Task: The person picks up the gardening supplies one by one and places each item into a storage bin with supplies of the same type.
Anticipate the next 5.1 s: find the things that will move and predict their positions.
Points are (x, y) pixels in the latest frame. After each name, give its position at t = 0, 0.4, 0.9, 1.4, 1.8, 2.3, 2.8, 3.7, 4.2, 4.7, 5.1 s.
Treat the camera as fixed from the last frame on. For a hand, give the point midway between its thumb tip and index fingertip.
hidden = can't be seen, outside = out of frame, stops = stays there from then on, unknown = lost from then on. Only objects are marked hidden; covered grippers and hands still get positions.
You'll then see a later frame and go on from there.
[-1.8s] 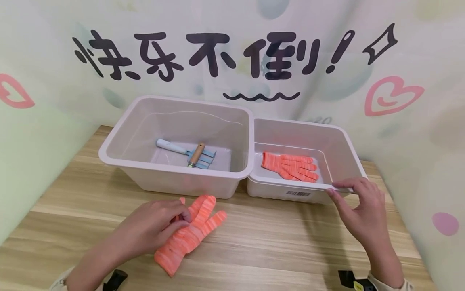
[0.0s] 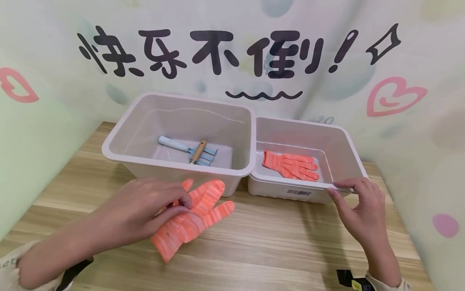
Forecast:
orange knit glove: (187, 221) (193, 212) (200, 210) (209, 202) (219, 188) (231, 167) (247, 154) (293, 138) (305, 140) (315, 142) (301, 162)
left hand: (187, 212) (195, 203) (200, 202) (208, 191) (217, 176) (229, 152) (251, 141) (292, 122) (308, 124) (317, 129) (321, 128)

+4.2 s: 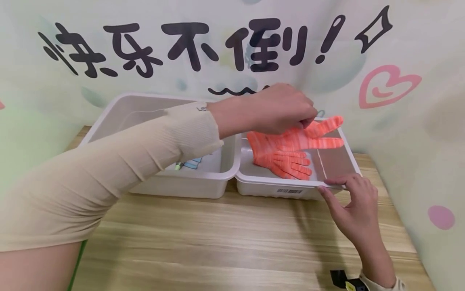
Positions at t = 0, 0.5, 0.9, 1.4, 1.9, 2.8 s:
orange knit glove: (290, 140) (301, 140) (288, 162) stops
left hand: (295, 121) (304, 125) (309, 124) (275, 123) (237, 126) (182, 155)

